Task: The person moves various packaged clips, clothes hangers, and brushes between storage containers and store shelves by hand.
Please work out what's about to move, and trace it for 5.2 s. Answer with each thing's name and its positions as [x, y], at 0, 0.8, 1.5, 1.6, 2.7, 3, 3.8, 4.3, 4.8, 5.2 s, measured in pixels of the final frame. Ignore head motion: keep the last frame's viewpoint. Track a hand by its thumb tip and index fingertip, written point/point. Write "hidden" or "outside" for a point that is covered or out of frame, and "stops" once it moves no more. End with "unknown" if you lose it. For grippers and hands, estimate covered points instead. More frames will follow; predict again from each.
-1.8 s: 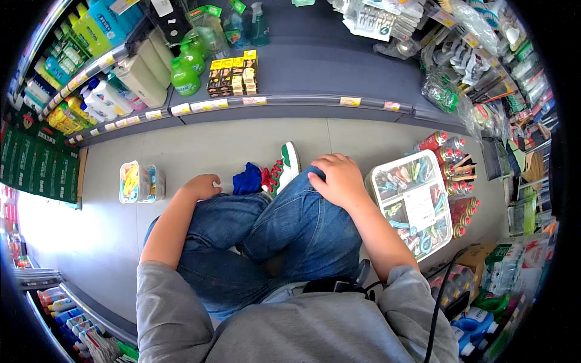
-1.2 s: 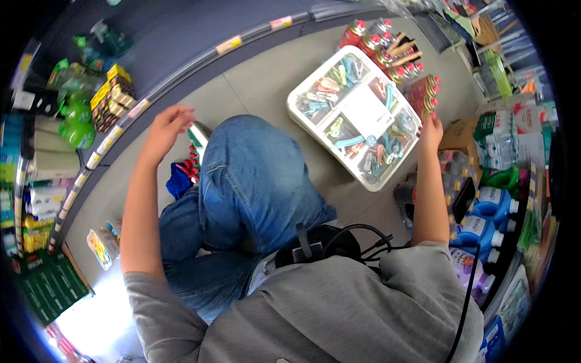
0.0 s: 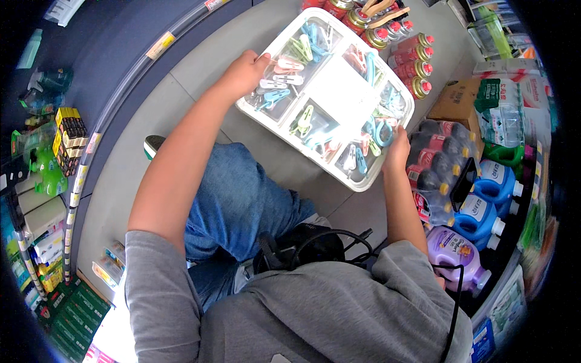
white clip hanger pack with rounded pastel pegs: [330, 96] [261, 90] [89, 242] [90, 245] [96, 247] [97, 248] [126, 247] [114, 242] [152, 111] [127, 67]
left hand: [269, 54]/[262, 65] [138, 83]/[149, 96] [87, 267]/[95, 259] [90, 272]/[99, 264] [102, 281]/[109, 269] [99, 280]/[105, 266] [79, 254]/[91, 247] [56, 228]/[71, 221] [96, 214]/[121, 186] [138, 149]/[149, 134]
right hand: [402, 125]/[391, 125] [395, 88]/[376, 83] [132, 105]/[135, 114] [129, 106]/[132, 111] [113, 163]/[105, 131] [115, 145]/[110, 115] [129, 116]/[133, 129] [149, 90]/[150, 120] [268, 48]/[238, 53] [228, 35]/[213, 31]

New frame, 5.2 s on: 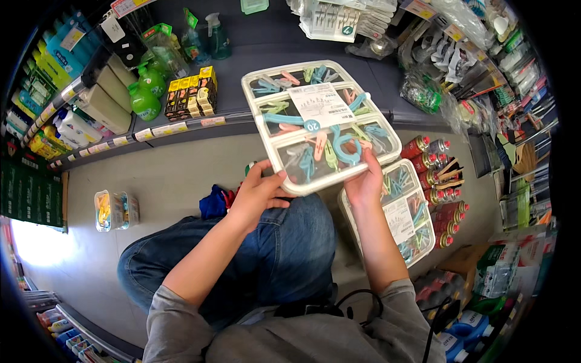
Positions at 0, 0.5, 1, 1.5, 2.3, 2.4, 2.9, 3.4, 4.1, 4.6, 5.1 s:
white clip hanger pack with rounded pastel pegs: [320, 118] [316, 92] [319, 83] [316, 81] [293, 69] [294, 68] [293, 68] [286, 68] [282, 70] stops
left hand: [280, 167]/[280, 163] [279, 128]/[278, 122] [282, 114]/[283, 109] [279, 109]/[281, 107] [253, 95]/[256, 93] [253, 93]/[256, 92] [253, 92]/[257, 91] [245, 92]/[247, 92] [239, 95]/[235, 93] [242, 104]/[236, 94] [243, 110]/[237, 98]
right hand: [368, 148]/[359, 137] [354, 118]/[347, 110] [353, 108]/[348, 101] [349, 104]/[344, 98] [321, 87]/[320, 81] [321, 87]/[319, 81] [320, 87]/[319, 82] [341, 94]/[341, 96] [336, 98]/[343, 98] [332, 101]/[341, 101] [330, 106]/[339, 104]

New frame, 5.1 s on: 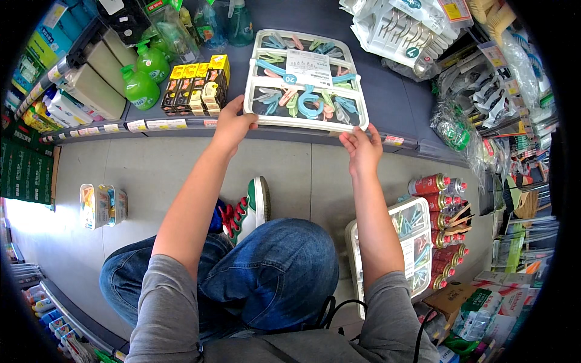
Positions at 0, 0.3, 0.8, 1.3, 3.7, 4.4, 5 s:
white clip hanger pack with rounded pastel pegs: [307, 74] [307, 74] [309, 74] [309, 75] [341, 86] [335, 102] [325, 95]
left hand: [256, 115]/[250, 97] [256, 115]/[252, 97] [260, 116]/[253, 97] [260, 115]/[249, 97] [286, 124]/[285, 117] [271, 100]/[276, 104] [280, 104]/[282, 107]
right hand: [358, 126]/[366, 123] [358, 125]/[367, 123] [360, 127]/[368, 123] [359, 127]/[368, 124] [376, 128]/[379, 115] [395, 142]/[393, 127] [412, 139]/[391, 128]

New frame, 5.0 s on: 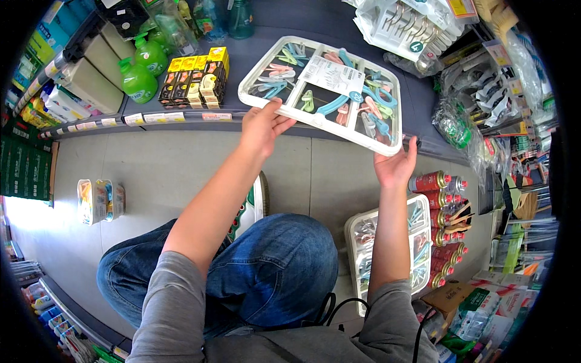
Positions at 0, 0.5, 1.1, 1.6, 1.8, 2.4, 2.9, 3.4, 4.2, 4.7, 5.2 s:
white clip hanger pack with rounded pastel pegs: [327, 88] [321, 81] [321, 70] [322, 66] [322, 64] [320, 64] [319, 64] [313, 64] stops
left hand: [281, 97]/[282, 100] [291, 100]/[290, 101] [292, 87]/[292, 90] [290, 86]/[296, 91] [288, 87]/[295, 90] [284, 92]/[292, 95] [268, 88]/[254, 78] [266, 89]/[250, 81] [261, 87]/[251, 78] [237, 145]/[243, 140] [262, 103]/[249, 88]
right hand: [414, 135]/[393, 124] [388, 128]/[377, 123] [374, 108]/[374, 116] [372, 102]/[371, 110] [370, 101]/[370, 107] [371, 102]/[373, 104] [373, 99]/[369, 104] [370, 104]/[367, 107] [367, 101]/[364, 105] [388, 137]/[382, 135] [379, 111]/[390, 106]

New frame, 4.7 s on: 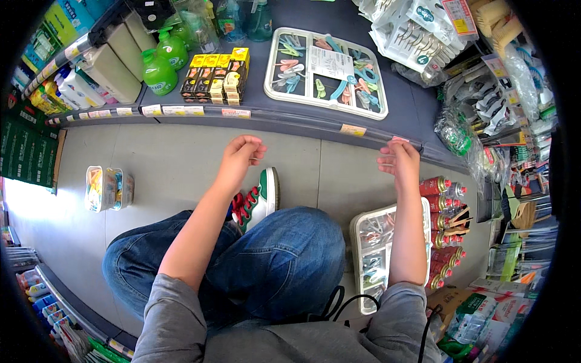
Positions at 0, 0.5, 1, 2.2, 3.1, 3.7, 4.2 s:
white clip hanger pack with rounded pastel pegs: [328, 70] [330, 71] [333, 69] [341, 65] stops
left hand: [255, 141]/[261, 137] [282, 103]/[268, 89] [284, 100]/[271, 87] [268, 124]/[274, 120] [366, 213]/[365, 200] [374, 210]/[364, 205] [387, 209]/[370, 206]
right hand: [394, 141]/[389, 140] [386, 117]/[397, 114] [385, 116]/[388, 112] [438, 172]/[434, 165] [409, 294]/[401, 292] [408, 292]/[401, 289] [411, 294]/[405, 289]

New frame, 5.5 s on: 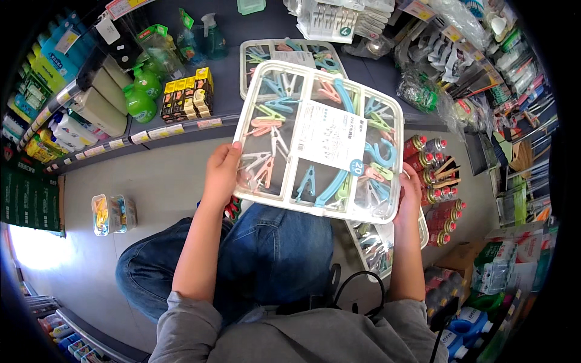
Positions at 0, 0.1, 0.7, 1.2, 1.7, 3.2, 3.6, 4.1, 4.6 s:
white clip hanger pack with pointed pastel pegs: [322, 141] [313, 137] [300, 122] [298, 126] [288, 154] [296, 184] [299, 187] [282, 186] [281, 183]
left hand: [239, 141]/[245, 150] [229, 145]/[237, 153] [219, 143]/[228, 150] [219, 151]/[227, 156] [207, 187]/[216, 190] [223, 209]/[216, 201] [216, 207]/[208, 200] [199, 196]/[212, 195] [200, 221]/[205, 212]
right hand: [403, 173]/[403, 163] [398, 170]/[397, 159] [381, 159]/[383, 148] [378, 161]/[380, 151] [379, 190]/[372, 177] [375, 192]/[364, 197] [377, 193]/[366, 199] [372, 194]/[361, 200] [370, 191]/[360, 199]

